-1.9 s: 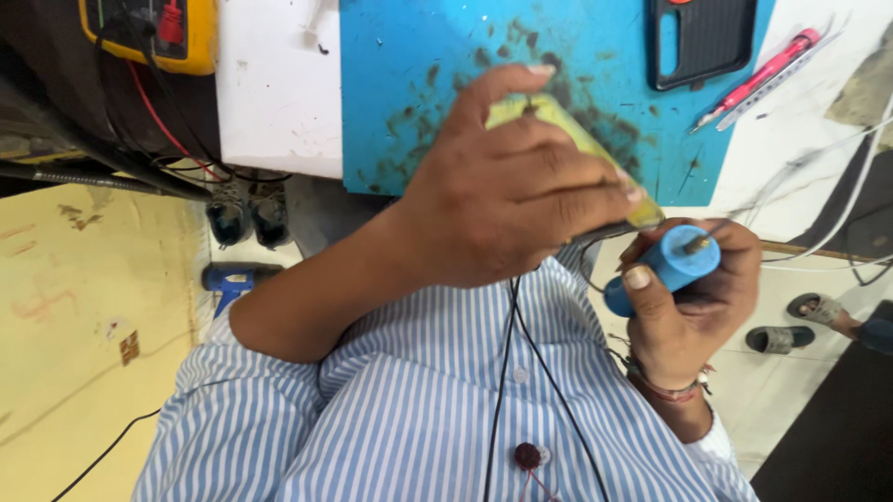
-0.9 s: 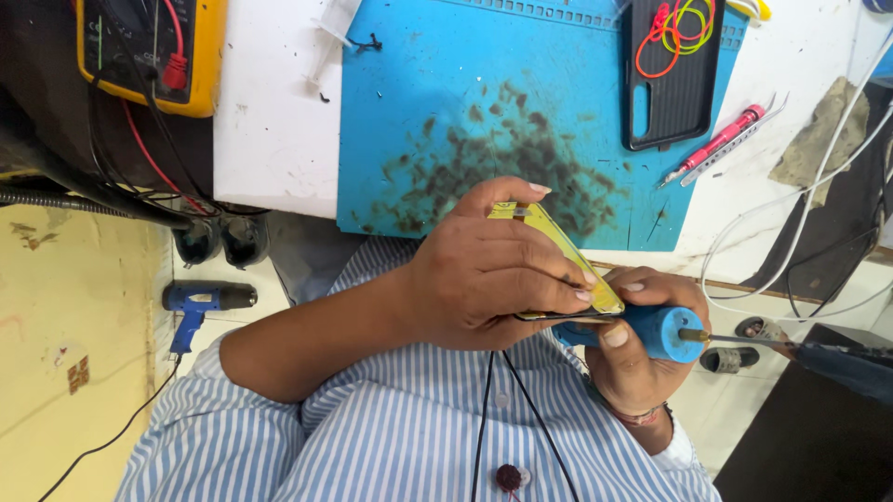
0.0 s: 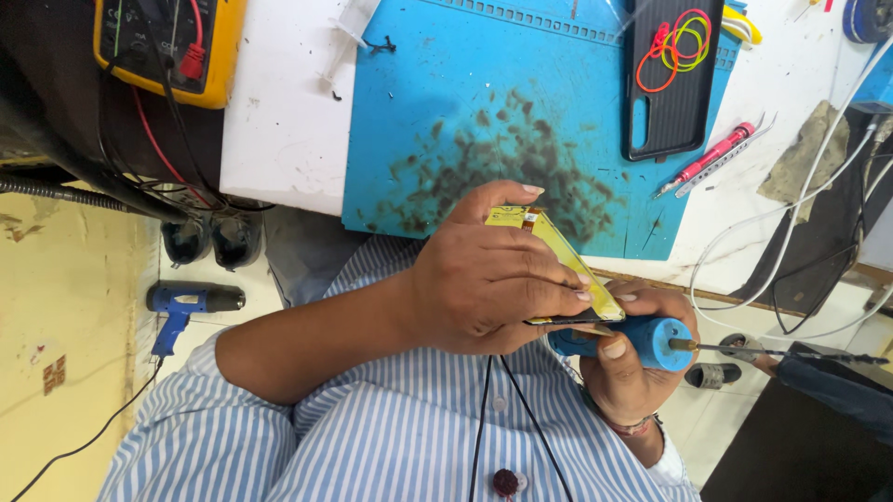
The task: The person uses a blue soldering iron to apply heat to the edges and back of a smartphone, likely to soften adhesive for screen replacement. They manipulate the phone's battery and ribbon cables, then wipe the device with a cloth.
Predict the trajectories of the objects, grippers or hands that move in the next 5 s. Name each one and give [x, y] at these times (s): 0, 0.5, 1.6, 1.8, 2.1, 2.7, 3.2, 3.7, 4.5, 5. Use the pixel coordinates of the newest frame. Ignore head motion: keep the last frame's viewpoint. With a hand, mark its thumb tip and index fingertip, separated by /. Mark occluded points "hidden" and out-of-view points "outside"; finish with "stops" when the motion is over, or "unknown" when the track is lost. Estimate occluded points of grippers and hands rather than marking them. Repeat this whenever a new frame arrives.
phone screen panel with yellow backing: [547, 257] [541, 238] [507, 190] stops
blue soldering iron tool: [638, 342] [651, 333] [660, 353] [657, 354] [651, 353] [637, 351] [632, 353] [630, 353] [641, 343] [637, 345]
left hand: [562, 315]/[579, 307] [561, 290]/[581, 286] [539, 236]/[557, 230] [543, 237]/[555, 230] [550, 237]/[558, 226] stops
right hand: [613, 339]/[633, 308] [607, 342]/[667, 306] [630, 343]/[677, 331] [623, 343]/[672, 328] [616, 342]/[664, 327] [599, 340]/[652, 323] [595, 342]/[647, 326] [593, 340]/[645, 328] [602, 332]/[657, 320] [598, 332]/[655, 322]

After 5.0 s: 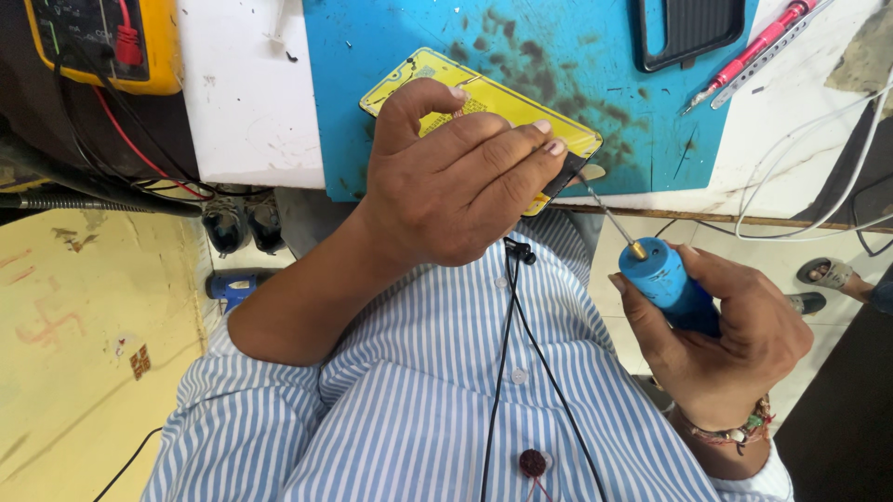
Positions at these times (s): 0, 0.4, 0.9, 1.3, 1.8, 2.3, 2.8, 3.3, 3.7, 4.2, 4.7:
phone screen panel with yellow backing: [481, 123] [483, 123] [484, 122] [484, 122] [496, 147] [505, 169] [498, 167] [501, 174] [504, 174] [503, 175] [519, 165]
blue soldering iron tool: [668, 284] [662, 289] [653, 292] [673, 270] [670, 258] [661, 260] [668, 258] [665, 258] [665, 256] [663, 255] [627, 219]
left hand: [537, 165]/[551, 150] [535, 164]/[551, 148] [536, 163]/[549, 146] [545, 159]/[551, 145] [552, 197]/[543, 166] [539, 210]/[549, 194] [530, 213]/[538, 211] [517, 216]/[537, 218] [508, 217]/[541, 219] [512, 218]/[542, 216] [548, 208]/[524, 185]
right hand: [622, 276]/[687, 255] [618, 282]/[677, 260] [610, 281]/[672, 266] [626, 257]/[693, 247] [629, 260]/[691, 240] [621, 266]/[684, 241] [630, 263]/[690, 239] [628, 264]/[686, 240] [627, 264]/[691, 234] [624, 263]/[686, 232] [608, 220]/[646, 171]

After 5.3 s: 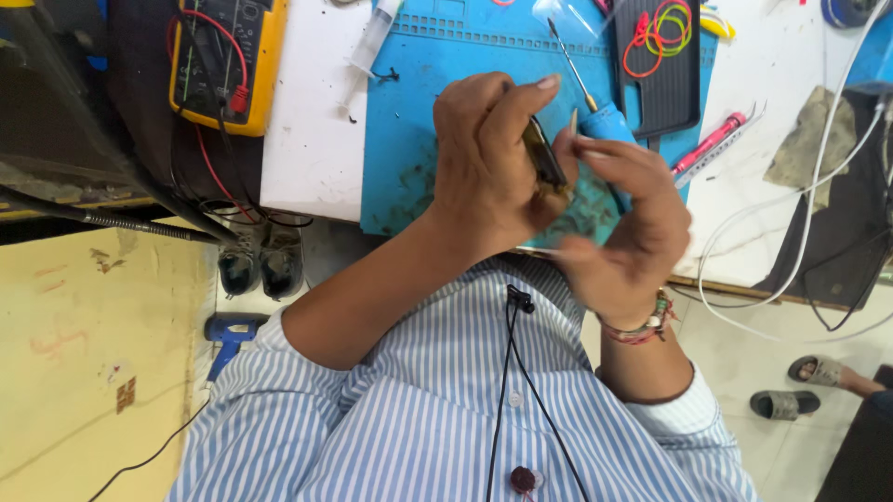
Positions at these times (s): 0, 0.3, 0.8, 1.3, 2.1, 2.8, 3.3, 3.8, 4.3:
phone screen panel with yellow backing: [541, 151] [578, 168] [570, 175] [573, 165] [573, 161] [576, 166] [573, 167] stops
left hand: [561, 134]/[541, 86] [562, 227]/[580, 160] [567, 199]/[579, 186] [570, 206]/[584, 193] [549, 193]/[581, 161] [545, 191]/[581, 177] [548, 195]/[578, 179] stops
right hand: [546, 227]/[595, 167] [591, 181]/[611, 164] [589, 194]/[612, 178] [587, 200]/[613, 182] [593, 211]/[620, 187] [617, 212]/[608, 199] [599, 218]/[598, 217] [593, 211]/[588, 209] [586, 205]/[584, 210]

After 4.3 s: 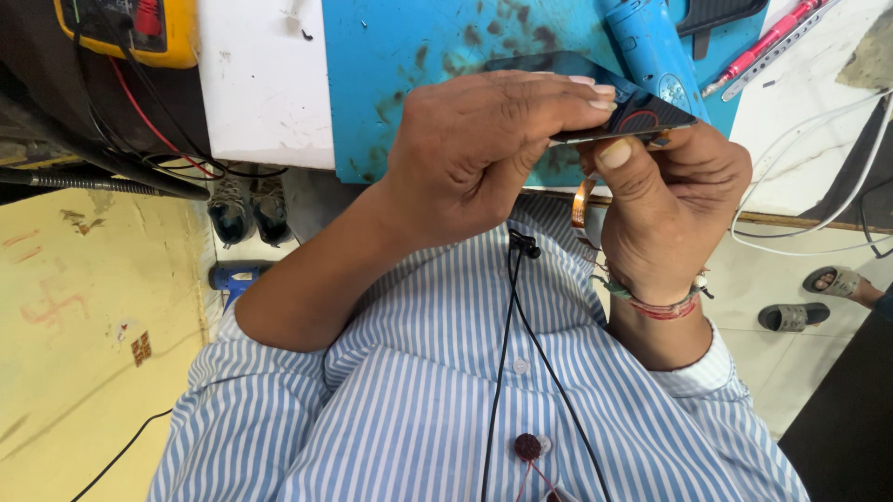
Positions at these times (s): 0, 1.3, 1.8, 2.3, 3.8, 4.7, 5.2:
phone screen panel with yellow backing: [590, 92] [584, 97] [586, 100] [481, 57] [477, 65] stops
blue soldering iron tool: [654, 56] [654, 56] [651, 52] [704, 117] [530, 174] [568, 159] [603, 145]
pink utility knife: hidden hidden hidden hidden hidden [751, 18] [809, 45]
left hand: [561, 131]/[597, 112] [608, 148]/[623, 113] [601, 137]/[627, 111] [546, 230]/[567, 110] [569, 186]/[554, 102] [597, 178]/[582, 89] [629, 171]/[614, 77]
right hand: [612, 146]/[609, 151] [600, 146]/[621, 113] [644, 99]/[685, 40] [666, 137]/[723, 107] outside [739, 74]/[743, 23] [822, 85]/[745, 101]

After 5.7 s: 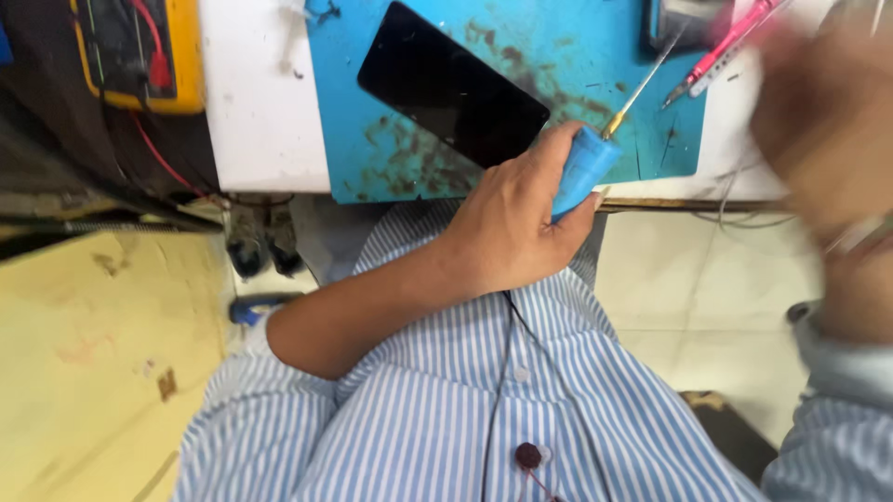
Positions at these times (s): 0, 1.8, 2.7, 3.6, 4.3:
phone screen panel with yellow backing: [453, 88] [453, 88] [453, 88] [522, 103] [522, 148]
blue soldering iron tool: [582, 173] [581, 188] [602, 173] [680, 170] [655, 166]
left hand: [587, 190]/[577, 123] [607, 216]/[598, 151] [611, 208]/[611, 132] [507, 134]/[512, 109] [534, 204]/[558, 198]

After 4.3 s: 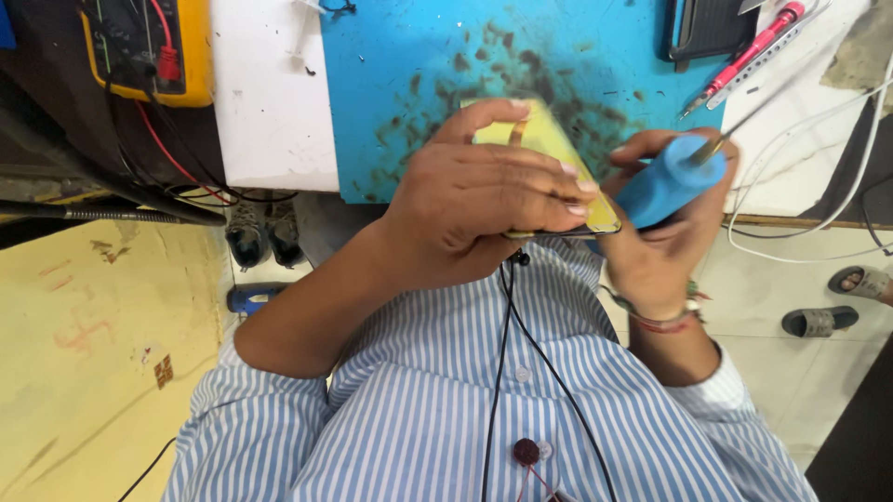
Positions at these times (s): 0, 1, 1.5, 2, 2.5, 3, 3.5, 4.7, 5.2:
phone screen panel with yellow backing: [541, 167] [510, 153] stops
blue soldering iron tool: [670, 184] [789, 244] [805, 233] [795, 227] [808, 227] [809, 227] [811, 228] [781, 212] [757, 203]
left hand: [549, 222]/[576, 219] [552, 220]/[553, 187] [550, 225]/[550, 194] stops
right hand: [597, 196]/[665, 156] [725, 253]/[801, 223] [768, 253]/[835, 211] [784, 252]/[828, 212] [808, 257]/[844, 227] [817, 259]/[847, 225] [806, 262]/[846, 231] [771, 234]/[818, 198] [741, 220]/[793, 187]

